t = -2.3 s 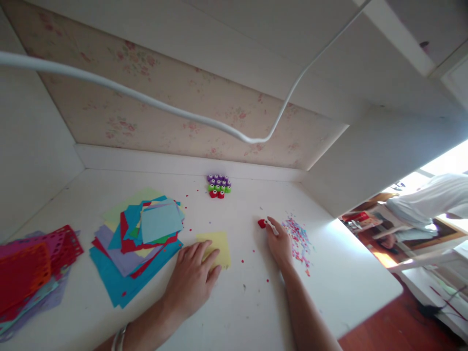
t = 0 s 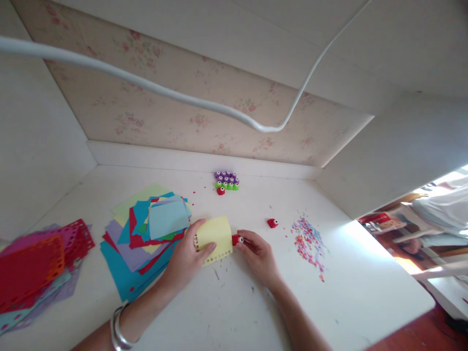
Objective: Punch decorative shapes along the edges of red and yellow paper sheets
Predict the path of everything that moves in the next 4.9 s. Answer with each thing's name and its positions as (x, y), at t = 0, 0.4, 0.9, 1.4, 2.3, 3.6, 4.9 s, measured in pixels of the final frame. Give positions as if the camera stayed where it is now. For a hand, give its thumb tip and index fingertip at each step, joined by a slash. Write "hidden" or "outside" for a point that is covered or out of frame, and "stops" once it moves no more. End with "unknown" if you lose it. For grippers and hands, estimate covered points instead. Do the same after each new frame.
red craft punch: (237, 239) (236, 240) (232, 247) (232, 250) (231, 254) (241, 255) (281, 222)
left hand: (212, 241)/(205, 221) (213, 240)/(204, 221) (217, 248)/(214, 229) (212, 258)/(215, 243) stops
right hand: (239, 243)/(236, 237) (238, 244)/(236, 238) (239, 240)/(235, 241) (228, 231)/(234, 245) (227, 226)/(233, 238) (240, 228)/(243, 241) (285, 224)/(276, 217)

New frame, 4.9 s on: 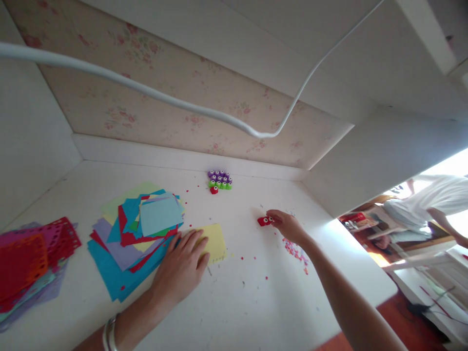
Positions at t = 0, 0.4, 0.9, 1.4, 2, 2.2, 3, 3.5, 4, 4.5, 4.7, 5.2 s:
red craft punch: (214, 190) (214, 190) (214, 190) (215, 196) (225, 207) (227, 210) (227, 226) (229, 231) (228, 233) (227, 234) (225, 235) (223, 241)
left hand: (206, 253)/(210, 241) (205, 253)/(210, 241) (205, 253)/(209, 241) (201, 248)/(202, 231) (199, 245)/(197, 226) (201, 242)/(198, 219) (201, 241)/(205, 232) (203, 243)/(206, 234) (202, 243)/(207, 235) (202, 244)/(207, 235) (202, 244)/(207, 236) (205, 248)/(209, 236)
right hand: (275, 222)/(266, 215) (265, 224)/(260, 221) (246, 211)/(241, 203) (217, 196)/(210, 193) (230, 210)/(223, 207) (233, 213)/(225, 208) (229, 227)/(227, 222) (231, 236)/(228, 229) (229, 237)/(227, 229) (229, 237)/(226, 230) (227, 239)/(224, 232) (227, 235)/(221, 237)

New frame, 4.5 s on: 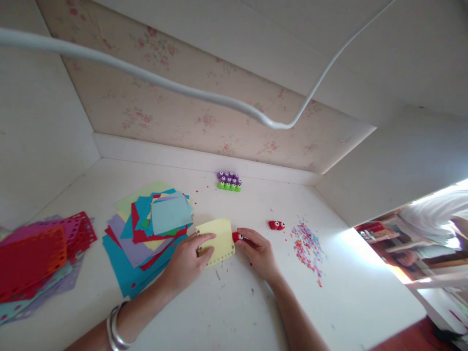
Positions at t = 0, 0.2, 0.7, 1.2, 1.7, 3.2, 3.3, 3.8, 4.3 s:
red craft punch: (237, 237) (235, 238) (233, 244) (232, 244) (232, 246) (230, 248) (231, 247) (234, 247) (247, 243)
right hand: (239, 241)/(236, 233) (237, 243)/(233, 235) (237, 238)/(230, 240) (234, 219)/(232, 224) (224, 217)/(228, 226) (229, 231)/(230, 234) (229, 230)/(230, 233) (237, 218)/(236, 229) (250, 242)/(245, 239)

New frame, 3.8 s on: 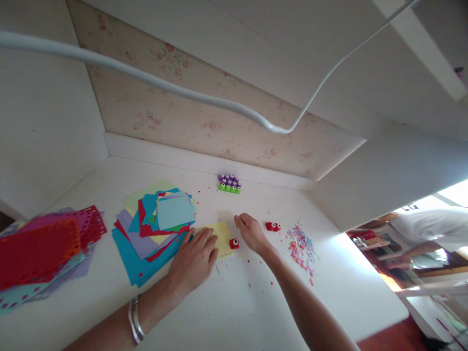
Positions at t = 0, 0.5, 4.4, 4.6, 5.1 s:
red craft punch: (234, 244) (246, 240) (239, 248) stops
left hand: (216, 248)/(220, 239) (216, 248)/(220, 239) (215, 240)/(212, 243) stops
right hand: (237, 218)/(236, 227) (248, 239)/(244, 237) (244, 248)/(238, 246) stops

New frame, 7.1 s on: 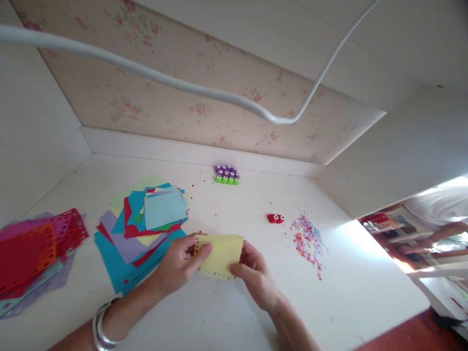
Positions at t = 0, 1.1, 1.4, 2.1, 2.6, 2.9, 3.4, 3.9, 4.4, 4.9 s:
yellow paper sheet: (219, 255) (216, 246) (213, 238) (214, 241) (215, 242) (216, 245) stops
red craft punch: hidden (238, 245) (237, 244) (235, 241) (234, 244) (232, 247) stops
left hand: (212, 248)/(213, 249) (215, 246)/(213, 251) (213, 242)/(212, 242) (214, 243)/(215, 242) (214, 244)/(216, 241) (215, 247)/(216, 244) (213, 254)/(213, 229) (215, 260)/(219, 245) stops
right hand: (230, 268)/(226, 249) (242, 249)/(239, 240) (242, 249)/(235, 239) (238, 248)/(236, 239) (237, 249)/(233, 241) (236, 251)/(230, 243) (237, 245)/(230, 240) (234, 244)/(228, 249) (232, 246)/(227, 253) (231, 247)/(226, 255)

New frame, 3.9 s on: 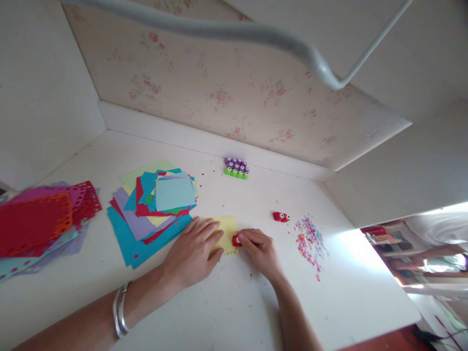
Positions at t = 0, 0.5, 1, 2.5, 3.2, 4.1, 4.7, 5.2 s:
yellow paper sheet: (224, 235) (224, 235) (224, 235) (224, 235) (224, 235) (224, 235) (217, 261) (218, 267)
left hand: (222, 247)/(226, 234) (222, 247)/(226, 234) (221, 248)/(227, 236) (225, 254)/(229, 243) (224, 255)/(229, 243) (224, 254)/(229, 241) (223, 241)/(224, 224) (221, 246)/(226, 242)
right hand: (241, 235)/(235, 239) (239, 236)/(234, 242) (237, 238)/(232, 245) (238, 243)/(237, 240) (238, 243)/(240, 244) (243, 246)/(237, 239) (243, 251)/(232, 243) (238, 250)/(230, 245)

